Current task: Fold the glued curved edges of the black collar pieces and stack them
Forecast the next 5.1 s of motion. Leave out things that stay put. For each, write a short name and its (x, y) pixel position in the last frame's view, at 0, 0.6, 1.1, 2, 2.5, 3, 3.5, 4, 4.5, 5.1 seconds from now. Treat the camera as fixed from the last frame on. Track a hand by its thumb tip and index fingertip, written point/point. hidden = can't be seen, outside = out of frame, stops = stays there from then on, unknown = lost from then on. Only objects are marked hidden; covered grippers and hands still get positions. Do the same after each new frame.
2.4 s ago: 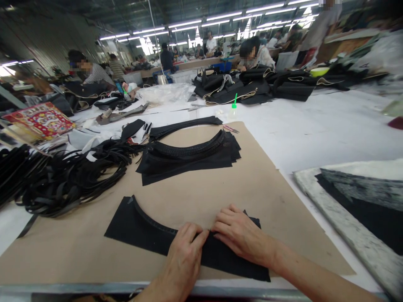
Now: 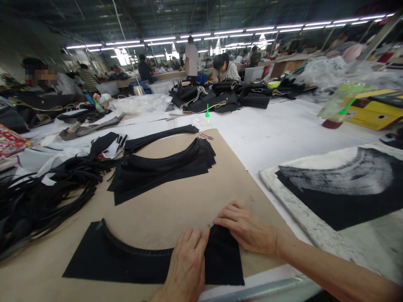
left hand: (196, 250)/(210, 227) (198, 248)/(214, 229) (203, 246)/(216, 230) (203, 235)/(218, 218) (205, 237)/(219, 221) (207, 235)/(221, 219) (211, 238)/(224, 220) (201, 236)/(218, 226) (202, 245)/(218, 230) (199, 251)/(207, 233)
right hand: (230, 227)/(215, 226) (232, 227)/(217, 225) (228, 233)/(212, 227) (240, 239)/(224, 227) (239, 240)/(225, 227) (240, 240)/(225, 228) (240, 240)/(224, 226) (241, 238)/(225, 227) (248, 223)/(231, 216) (226, 242)/(218, 239)

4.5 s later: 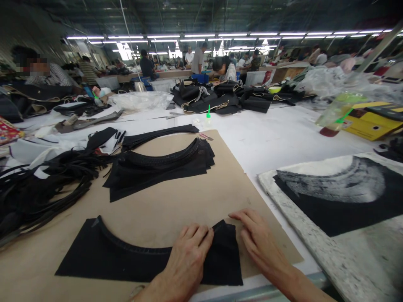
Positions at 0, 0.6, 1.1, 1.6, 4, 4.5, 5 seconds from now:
black curved collar piece: (151, 264) (152, 267) (145, 259) (122, 270) (127, 279) (126, 282) (129, 278)
left hand: (198, 246)/(215, 231) (194, 252)/(204, 234) (138, 259)/(162, 235) outside/(172, 275) (176, 294)/outside unknown
right hand: (245, 226)/(229, 218) (222, 244)/(214, 241) (196, 268)/(200, 263) (171, 273)/(181, 272) (195, 292)/(191, 300) (187, 295)/outside (186, 291)/outside

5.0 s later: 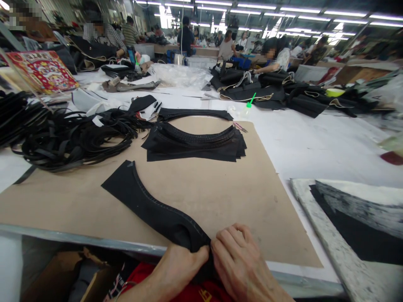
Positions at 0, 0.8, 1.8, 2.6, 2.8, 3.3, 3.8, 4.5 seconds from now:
black curved collar piece: (167, 221) (172, 221) (171, 239) (173, 241) (174, 242) (171, 241) (170, 239) (178, 222)
left hand: (199, 245)/(205, 256) (216, 241)/(220, 238) (212, 249)/(224, 246) (215, 263)/(224, 247) (214, 263)/(223, 247) (217, 266)/(225, 247) (209, 253)/(222, 241) (220, 244)/(217, 254)
right hand: (219, 247)/(215, 257) (230, 234)/(221, 230) (241, 251)/(221, 238) (242, 269)/(223, 247) (251, 260)/(230, 237) (250, 264)/(229, 245) (233, 255)/(229, 255) (235, 233)/(232, 233)

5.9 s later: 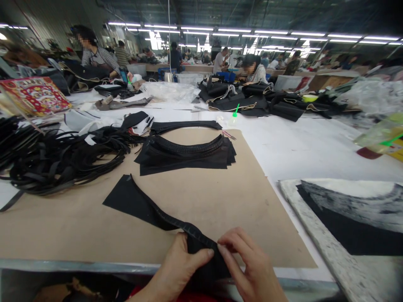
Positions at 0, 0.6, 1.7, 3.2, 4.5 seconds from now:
left hand: (217, 250)/(212, 240) (208, 250)/(208, 249) (203, 253)/(205, 244) (210, 250)/(209, 240) (217, 258)/(215, 236)
right hand: (223, 246)/(218, 249) (224, 253)/(215, 261) (223, 256)/(215, 263) (225, 247)/(218, 251) (224, 249)/(218, 261)

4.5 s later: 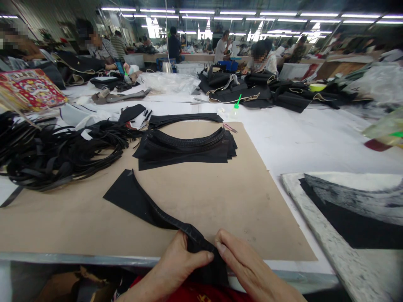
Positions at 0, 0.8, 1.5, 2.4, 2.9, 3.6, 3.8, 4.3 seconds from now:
left hand: (215, 254)/(214, 231) (216, 249)/(208, 242) (215, 252)/(210, 243) (217, 246)/(214, 243) (219, 246)/(219, 245) (218, 242)/(216, 237) (216, 243)/(213, 238) (212, 243)/(211, 241)
right hand: (223, 245)/(216, 257) (222, 248)/(223, 262) (219, 247)/(225, 264) (218, 248)/(223, 256) (221, 244)/(225, 254) (226, 245)/(219, 251) (226, 245)/(218, 249) (225, 247)/(214, 245)

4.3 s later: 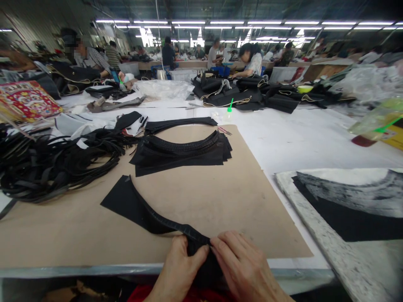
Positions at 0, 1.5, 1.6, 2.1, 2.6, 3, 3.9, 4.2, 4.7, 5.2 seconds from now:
left hand: (209, 245)/(209, 243) (204, 248)/(202, 262) (203, 248)/(201, 262) (203, 244)/(204, 255) (201, 240)/(204, 246) (202, 241)/(204, 249) (202, 241)/(203, 250) (202, 241)/(202, 253) (202, 243)/(197, 256) (204, 247)/(202, 258)
right hand: (222, 248)/(211, 247) (213, 249)/(210, 262) (212, 250)/(211, 263) (215, 246)/(212, 260) (218, 241)/(214, 252) (215, 248)/(210, 256) (214, 244)/(209, 254) (215, 249)/(209, 256) (214, 247)/(209, 260) (213, 246)/(211, 255)

